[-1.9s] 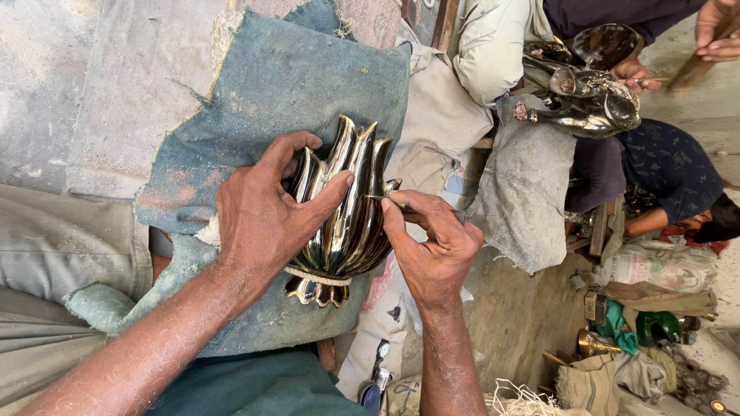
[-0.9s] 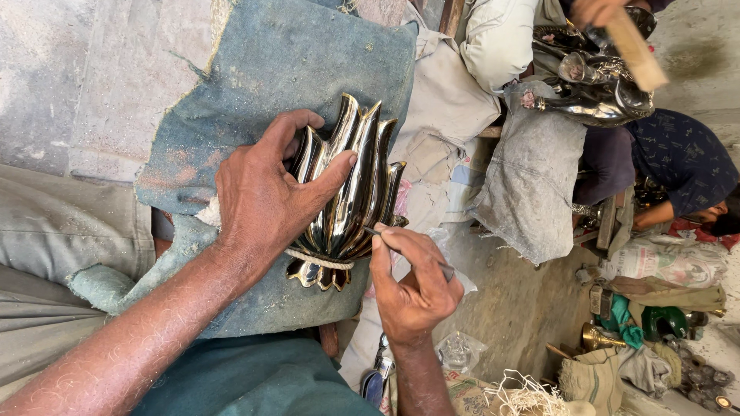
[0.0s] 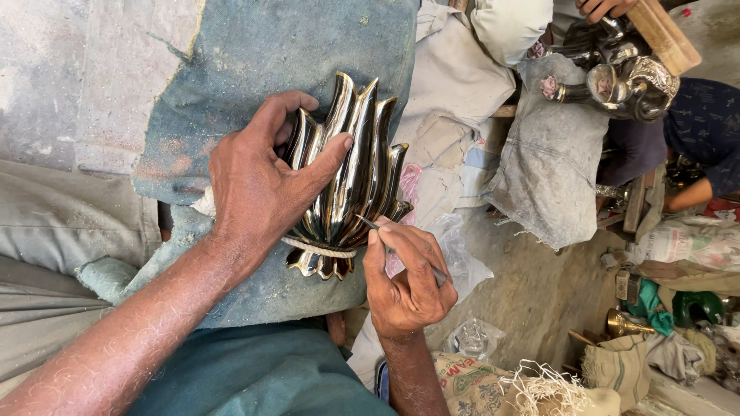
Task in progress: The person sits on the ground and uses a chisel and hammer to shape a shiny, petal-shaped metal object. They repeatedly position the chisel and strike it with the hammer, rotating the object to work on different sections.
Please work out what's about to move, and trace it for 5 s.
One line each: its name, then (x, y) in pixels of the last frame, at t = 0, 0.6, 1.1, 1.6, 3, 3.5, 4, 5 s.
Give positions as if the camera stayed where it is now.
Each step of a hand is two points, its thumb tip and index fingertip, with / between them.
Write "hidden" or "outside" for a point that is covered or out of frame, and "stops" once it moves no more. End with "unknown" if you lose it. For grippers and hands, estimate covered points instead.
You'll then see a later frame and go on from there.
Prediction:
shiny lotus-shaped metal ornament: (341, 181) (341, 181) (338, 170) (329, 167) (322, 165) stops
thin metal scribing tool: (401, 246) (389, 263) (392, 202) (428, 141) (406, 130) (417, 129) (415, 127) (410, 152)
left hand: (343, 144)/(311, 108) (342, 140)/(309, 106) (333, 127)/(306, 93) (318, 125)/(295, 89) (314, 122)/(289, 88) (312, 119)/(286, 84) (311, 122)/(286, 87) (308, 116)/(284, 81)
right hand: (374, 233)/(386, 228) (361, 247)/(374, 245) (388, 208)/(402, 200) (405, 142)/(413, 128) (401, 132)/(411, 116) (404, 126)/(416, 112) (404, 128)/(415, 112) (399, 152)/(412, 141)

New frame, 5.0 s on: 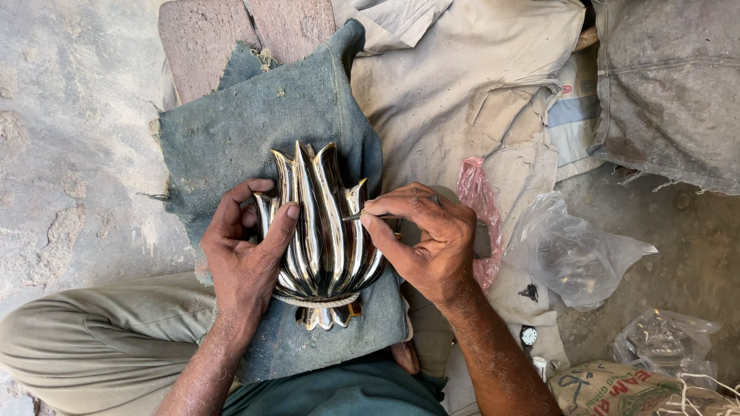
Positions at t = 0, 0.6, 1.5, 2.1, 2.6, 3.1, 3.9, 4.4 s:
shiny lotus-shaped metal ornament: (319, 239) (317, 237) (318, 236) (317, 235) (316, 230) (318, 224) (317, 228) (313, 229)
thin metal scribing tool: (379, 215) (372, 250) (381, 246) (374, 261) (390, 208) (366, 152) (360, 161) (356, 181)
left hand: (291, 209)/(270, 185) (291, 209)/(267, 181) (296, 208)/(273, 180) (298, 207)/(273, 178) (301, 208)/(270, 170) (306, 208)/(277, 170) stops
right hand: (370, 218)/(373, 206) (373, 259)/(382, 246) (378, 246)/(383, 236) (378, 260)/(380, 257) (390, 213)/(399, 201) (365, 156)/(369, 140) (361, 162)/(361, 146) (366, 182)/(361, 172)

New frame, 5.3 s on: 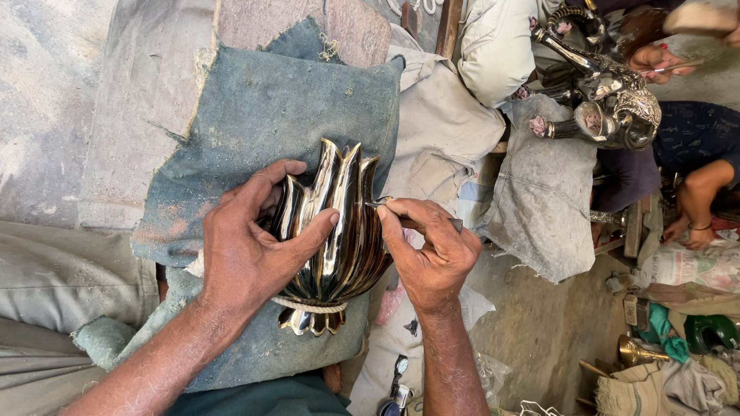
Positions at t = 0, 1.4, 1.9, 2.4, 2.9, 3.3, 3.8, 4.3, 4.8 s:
thin metal scribing tool: (405, 211) (402, 248) (406, 258) (406, 272) (402, 281) (397, 290) (396, 296) (390, 296) (385, 291)
left hand: (330, 219)/(302, 165) (330, 220)/(299, 167) (328, 221)/(298, 168) (330, 217)/(297, 165) (328, 216)/(295, 164) (328, 215)/(295, 163) (326, 217)/(292, 163) (322, 213)/(291, 162) (315, 210)/(287, 158)
right hand: (385, 212)/(393, 201) (383, 243)/(393, 239) (381, 252)/(390, 247) (375, 265)/(386, 262) (369, 274)/(382, 272) (364, 283)/(376, 282) (368, 286)/(379, 285) (365, 283)/(376, 283) (387, 298)/(400, 293)

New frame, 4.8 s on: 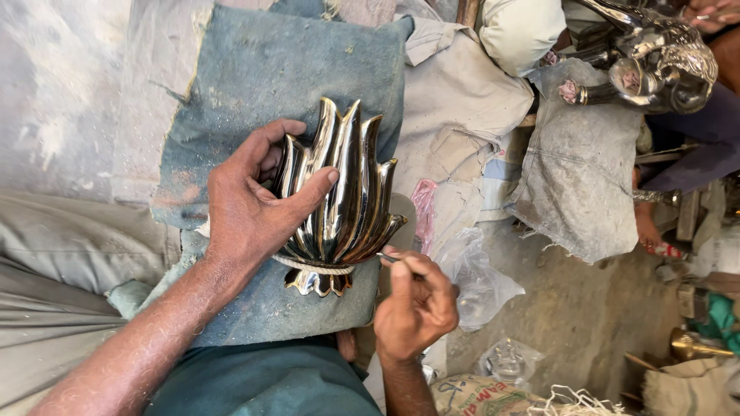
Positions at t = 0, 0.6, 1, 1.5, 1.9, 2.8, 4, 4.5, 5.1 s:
shiny lotus-shaped metal ornament: (335, 200) (338, 171) (338, 171) (328, 186) (330, 182) (306, 164) (313, 155) (308, 156) (289, 145)
thin metal scribing tool: (405, 266) (376, 301) (348, 301) hidden hidden (381, 343) stops
dark steel chisel: hidden hidden hidden (351, 40) (297, 80) (264, 65) hidden hidden hidden
frayed blue denim cloth: (289, 118) (289, 118) (289, 118) (289, 118) (292, 134) (283, 112) stops
left hand: (327, 175)/(300, 128) (356, 298)/(376, 264) (330, 337)/(373, 285) (326, 62)/(329, 38) (263, 112)/(276, 64) (275, 83)/(260, 82) (288, 197)/(266, 133) (308, 218)/(280, 85) (311, 171)/(297, 31)
right hand: (403, 267)/(415, 262) (370, 315)/(395, 284) (349, 329)/(394, 279) (372, 218)/(387, 167) (405, 156)/(401, 135) (373, 168)/(376, 153) (322, 93)/(314, 81) (327, 103)/(299, 108) outside

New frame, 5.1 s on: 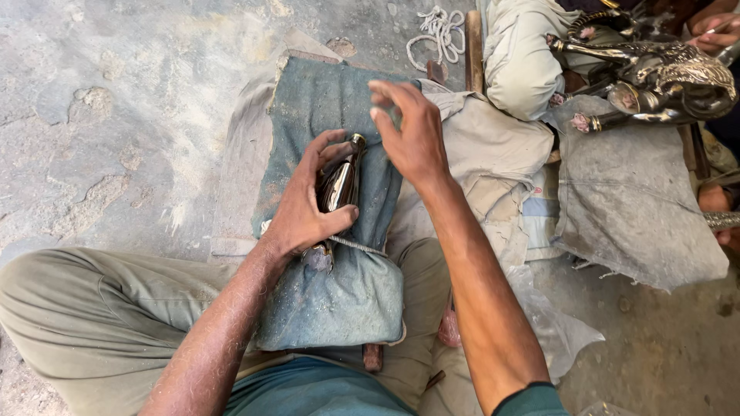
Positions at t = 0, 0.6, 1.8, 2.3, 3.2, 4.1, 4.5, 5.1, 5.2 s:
shiny lotus-shaped metal ornament: (338, 196) (345, 192) (376, 221) stops
dark steel chisel: hidden (352, 161) (362, 142) (385, 149) (374, 152) (372, 159) (372, 159) (375, 167) (377, 166)
wooden mallet stick: hidden hidden (426, 301) (526, 205) (524, 157) (506, 144) (481, 152) (477, 157) (498, 149)
frayed blue denim cloth: (335, 191) (327, 176) (356, 203) stops
left hand: (354, 214)/(340, 137) (357, 215)/(348, 160) (365, 176)/(370, 142) (384, 179)/(392, 133) (376, 182)/(380, 138) (372, 185)/(374, 144) (371, 187)/(378, 149) (369, 191)/(373, 151) (368, 191)/(375, 155)
right hand: (376, 114)/(374, 85) (350, 88)/(355, 78) (416, 299)/(426, 275) (492, 255)/(512, 226) (542, 205)/(558, 171) (533, 191)/(543, 148) (531, 205)/(533, 170) (531, 209)/(534, 177) (524, 201)/(535, 179)

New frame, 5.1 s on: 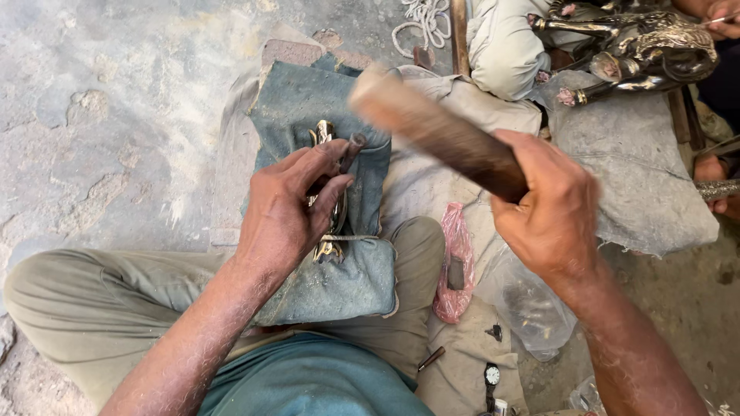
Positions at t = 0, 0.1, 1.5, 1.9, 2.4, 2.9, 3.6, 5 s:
dark steel chisel: (350, 155) (352, 153) (334, 154) (340, 163) (342, 167) (345, 186) (349, 186) hidden
wooden mallet stick: (451, 139) (471, 129) (443, 127) (447, 143) (506, 127) (467, 191) (449, 189) (438, 231)
left hand: (347, 179)/(347, 140) (345, 179)/(348, 143) (344, 184)/(335, 142) (346, 189)/(342, 155) (345, 195)/(341, 158) (350, 200)/(348, 168) (349, 208)/(354, 177) (333, 223)/(336, 204)
right hand: (507, 185)/(506, 153) (501, 178)/(509, 156) (509, 177)/(502, 145) (505, 195)/(500, 166) (495, 190)/(500, 160) (496, 200)/(496, 158) (502, 221)/(502, 197) (503, 244)/(500, 207)

